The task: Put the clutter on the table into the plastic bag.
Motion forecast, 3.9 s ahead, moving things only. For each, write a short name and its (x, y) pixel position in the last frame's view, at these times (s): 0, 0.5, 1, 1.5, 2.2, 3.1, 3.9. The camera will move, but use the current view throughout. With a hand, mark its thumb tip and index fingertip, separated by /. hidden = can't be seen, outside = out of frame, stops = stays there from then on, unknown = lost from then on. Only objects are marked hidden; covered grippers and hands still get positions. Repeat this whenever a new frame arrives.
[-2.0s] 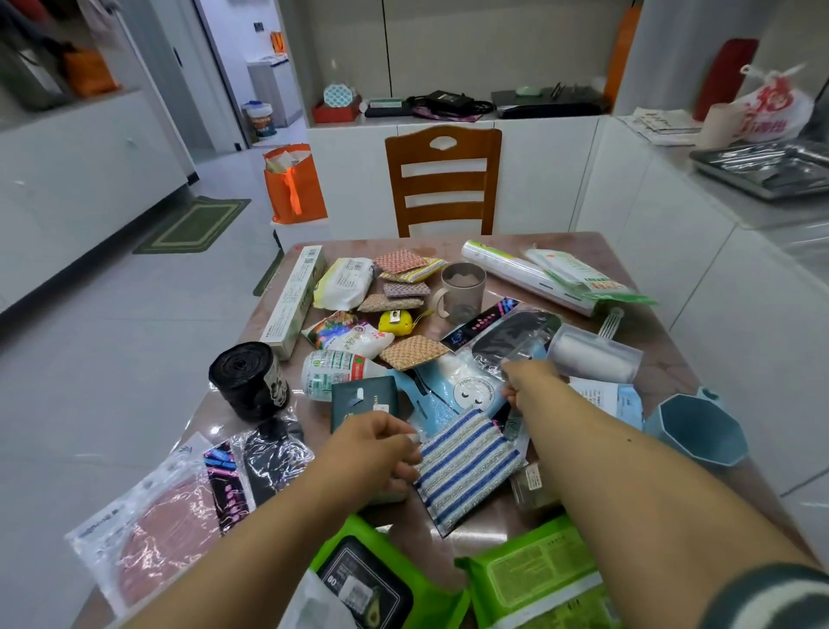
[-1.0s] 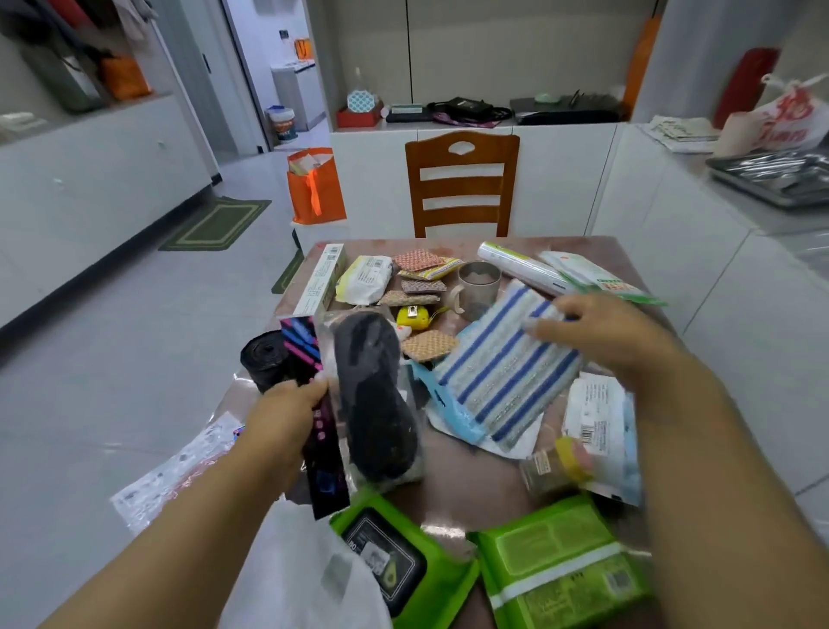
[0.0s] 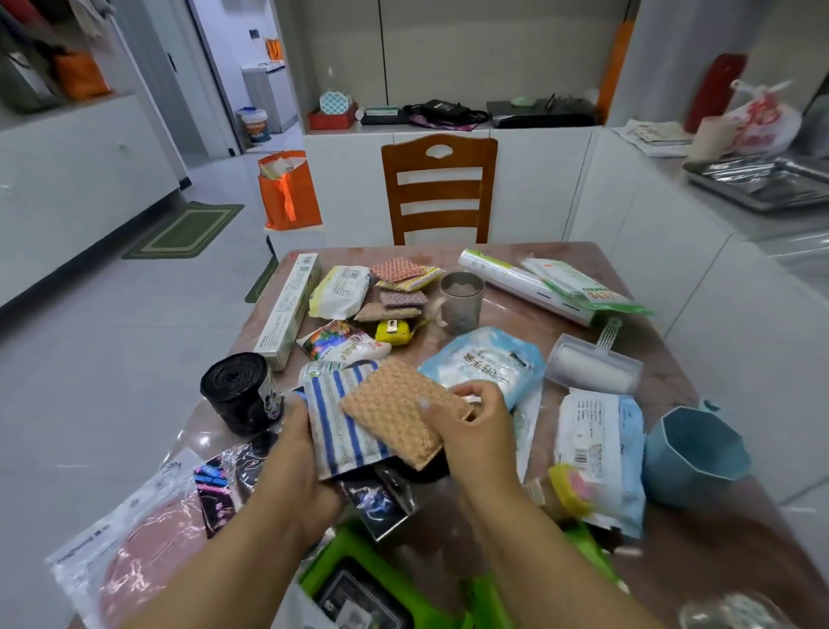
white plastic shopping bag: (298, 612) (298, 612) (298, 612) (298, 612) outside outside outside
black eye mask in clear packet: (386, 493) (393, 498) (366, 505) hidden hidden hidden hidden
black eye mask in clear packet: (237, 477) (237, 477) (237, 477) (237, 477) (237, 477) (237, 477) (193, 535)
pink eye mask in white-edged packet: (140, 551) (140, 551) (140, 551) (140, 551) (140, 551) (140, 551) (141, 516)
blue and white striped sponge: (339, 418) (332, 384) (313, 384) hidden hidden hidden hidden
tan woven sponge: (403, 410) (377, 434) (359, 430) hidden hidden hidden hidden
blue pack of disposable gloves: (484, 366) (471, 379) (506, 296) (395, 561) outside outside outside
left hand: (315, 390)/(361, 396) (365, 409)/(362, 408) (340, 400)/(346, 407) (392, 497)/(408, 486) outside outside (125, 547)/(124, 571)
right hand: (416, 399)/(448, 396) (478, 385)/(542, 401) (530, 301)/(544, 283) (427, 486)/(422, 467) (248, 548)/(267, 518) outside (189, 566)/(225, 524)

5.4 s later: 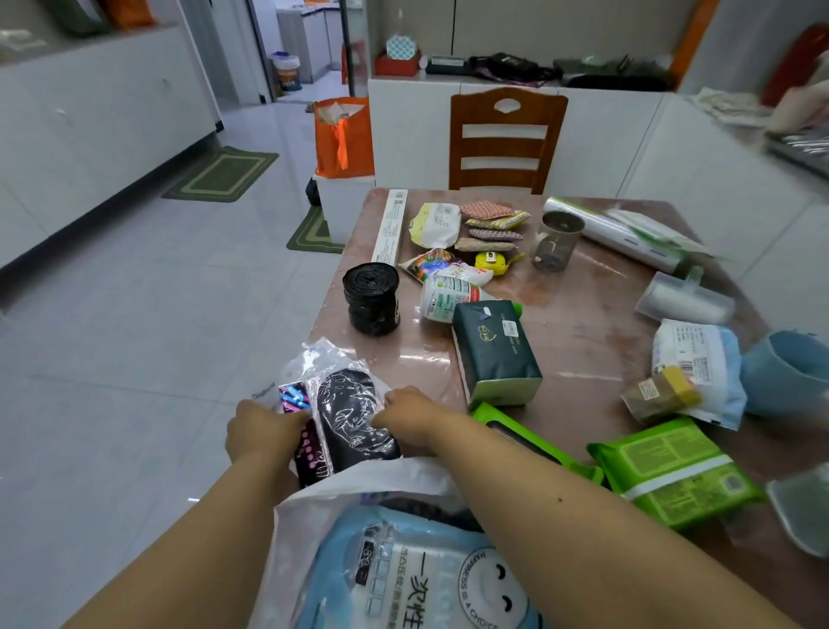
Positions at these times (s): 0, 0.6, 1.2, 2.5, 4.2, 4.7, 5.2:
black eye mask in clear packet: (343, 418) (349, 354) (502, 258) (459, 272) stops
pink eye mask in white-edged packet: (320, 366) (338, 267) (516, 174) (474, 244) (439, 224) stops
purple woven sponge: (495, 235) (495, 235) hidden hidden (447, 285) stops
olive-gold woven sponge: (483, 245) (483, 245) hidden (462, 248) (462, 308) stops
yellow striped sponge: (503, 222) (503, 222) (503, 222) (503, 222) (488, 229) (485, 235) (510, 214)
left hand: (322, 411)/(284, 420) (323, 339)/(323, 347) (500, 265)/(501, 259) (446, 253)/(460, 254) (464, 257)/(466, 255) stops
right hand: (371, 420)/(389, 411) (387, 357)/(416, 327) (552, 247)/(554, 249) (472, 249)/(475, 235) (497, 202)/(507, 208) (493, 204)/(499, 208) (493, 203)/(522, 221)

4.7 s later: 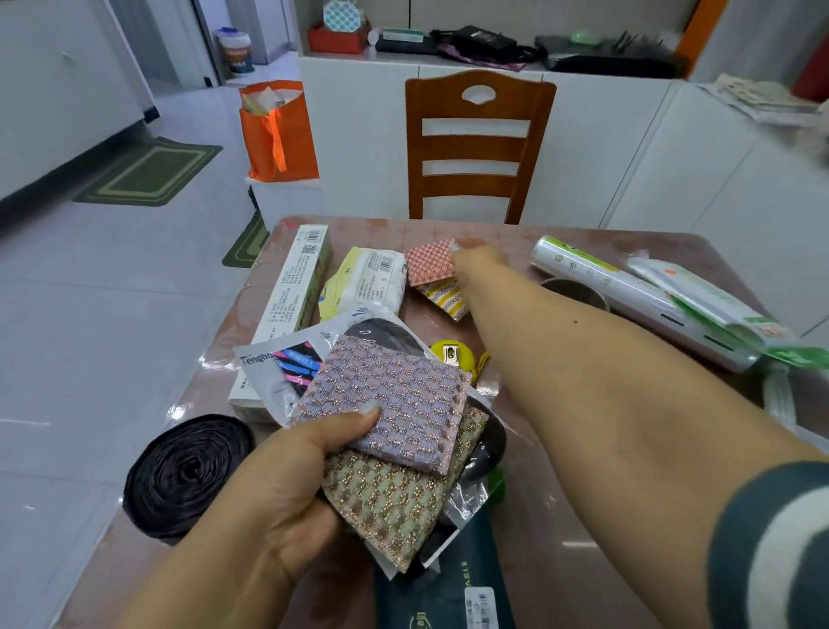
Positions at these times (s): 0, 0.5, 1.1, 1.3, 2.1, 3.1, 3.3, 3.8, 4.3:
black eye mask in clear packet: (395, 421) (392, 423) (338, 406) (329, 482) hidden hidden hidden hidden hidden
pink eye mask in white-edged packet: (350, 322) (345, 322) (231, 374) (264, 418) hidden hidden hidden hidden hidden
purple woven sponge: (386, 402) (382, 401) (359, 412) (401, 543) hidden hidden hidden hidden hidden
olive-gold woven sponge: (399, 493) (396, 492) (387, 518) outside hidden hidden hidden hidden hidden
pink woven sponge: (433, 262) (446, 278) (452, 347) (481, 449) outside outside outside outside outside
yellow striped sponge: (447, 298) (484, 266) (456, 290) (493, 378) hidden hidden hidden outside outside
left hand: (394, 423)/(404, 399) (388, 425)/(400, 396) (369, 427)/(386, 414) (378, 468)/(422, 467) unknown
right hand: (456, 255)/(467, 256) (457, 252)/(502, 274) (467, 344)/(462, 350) (515, 504)/(475, 461) unknown

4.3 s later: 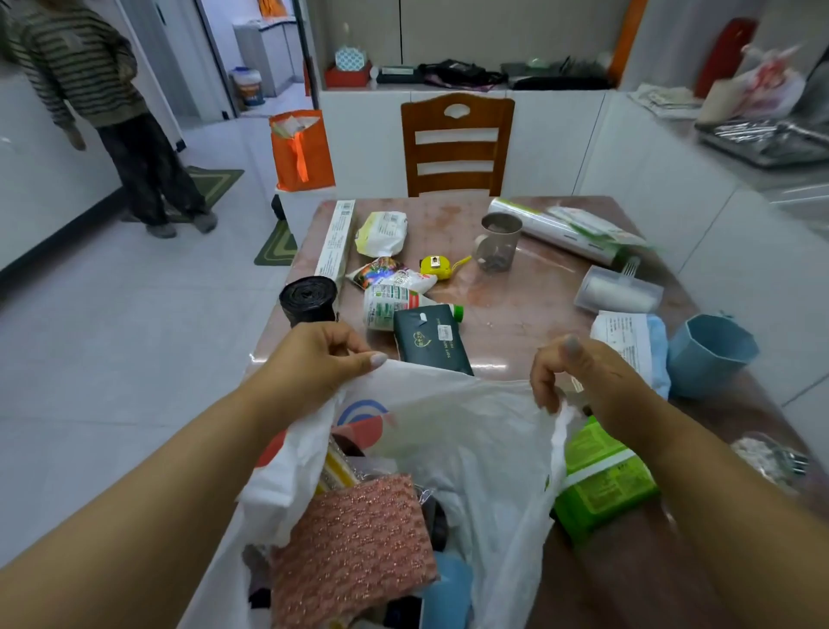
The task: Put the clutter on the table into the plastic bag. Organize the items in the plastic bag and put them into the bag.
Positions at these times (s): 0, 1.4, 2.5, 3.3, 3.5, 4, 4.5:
white plastic shopping bag: (402, 493) (393, 487) (393, 487) (393, 487) (393, 487) (303, 570) (299, 512)
green and white pack of disposable gloves: (596, 227) (592, 221) (570, 297) (520, 327) (494, 302) (394, 345) (343, 422)
left hand: (384, 353)/(370, 366) (492, 264)/(491, 283) (539, 289)/(542, 301) (485, 261)/(478, 280) (379, 297)/(386, 326) (339, 464)/(332, 479) (181, 334)/(226, 386)
right hand: (566, 328)/(544, 404) (603, 214)/(598, 252) (522, 303)/(533, 309) (559, 275)/(553, 261) (534, 275)/(540, 244) (403, 398)/(421, 379) (400, 452)/(381, 435)

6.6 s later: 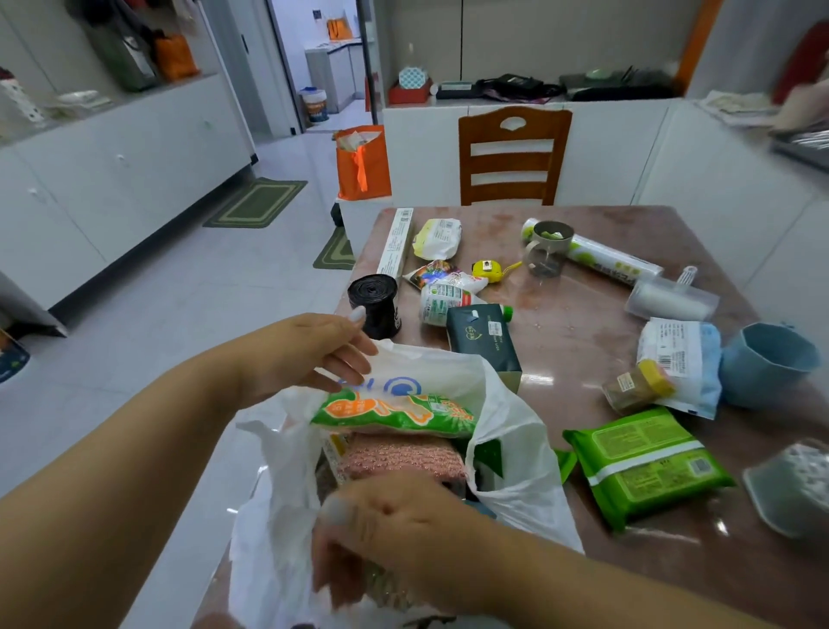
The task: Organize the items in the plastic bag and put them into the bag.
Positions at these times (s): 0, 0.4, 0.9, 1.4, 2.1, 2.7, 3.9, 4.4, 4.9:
yellow tape measure: (487, 270) (487, 270) (487, 270) (497, 272) (486, 222) (386, 384) hidden hidden (390, 406)
toothpick jar with yellow lid: (637, 385) (637, 385) hidden hidden (579, 330) (441, 380) (432, 396) stops
clear tub of cotton swabs: (790, 489) (790, 489) (790, 489) (790, 489) (790, 489) (790, 489) (807, 488) (797, 425) (483, 403)
left hand: (374, 310)/(376, 357) (486, 266)/(486, 304) (503, 247)/(490, 266) (504, 270)/(487, 257) (508, 231)/(479, 214) (407, 399)/(388, 372) (662, 390)/(635, 371) (636, 347)/(618, 343) (442, 311)/(437, 314)
right hand: (306, 504)/(311, 577) (564, 341)/(569, 340) (605, 386)/(602, 369) (570, 373)/(571, 354) (562, 341)/(570, 331) (452, 375)/(460, 367) (777, 439)/(819, 466) (737, 423)/(800, 417) (445, 423)/(478, 379)

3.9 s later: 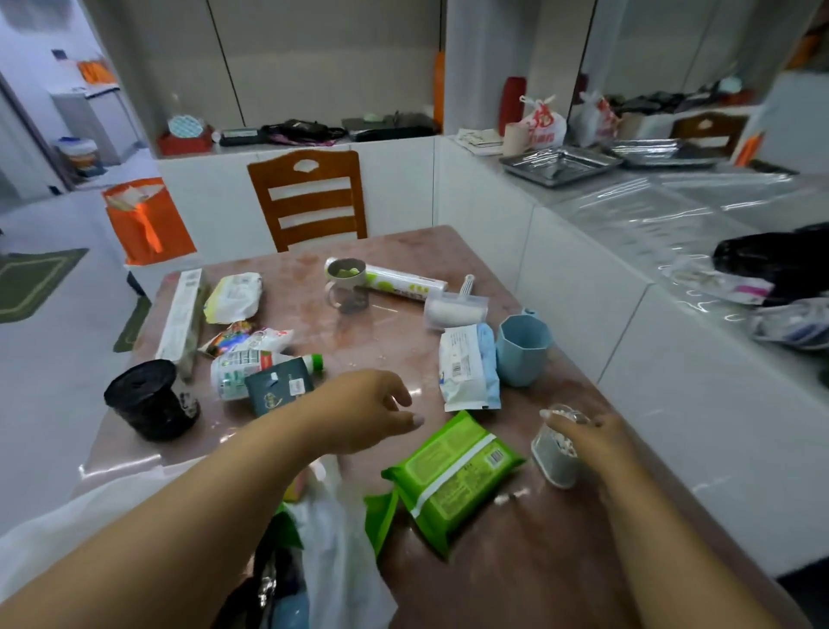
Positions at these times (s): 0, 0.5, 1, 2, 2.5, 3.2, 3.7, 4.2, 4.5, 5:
white plastic shopping bag: (285, 545) (285, 545) (285, 545) outside outside outside (189, 598) stops
clear tub of cotton swabs: (561, 447) (537, 402) (243, 505) (138, 539) outside (126, 555) stops
green wet wipes pack with black lid: (378, 519) (378, 519) (378, 519) (378, 519) (378, 519) (378, 519) (378, 519) (353, 539) (343, 536) (464, 451)
left hand: (426, 416)/(410, 400) (396, 382)/(387, 380) (184, 407)/(184, 410) (70, 570)/outside outside outside outside (182, 328)/(218, 384) (175, 300)/(205, 362) (227, 286)/(254, 336)
right hand: (532, 415)/(568, 423) (503, 413)/(540, 392) (201, 549)/(248, 470) (133, 534)/(179, 489) (93, 624)/(89, 595) (203, 397)/(199, 412) (275, 321)/(261, 338) (289, 527)/(322, 502) (303, 529)/(339, 503) (429, 438)/(463, 438)

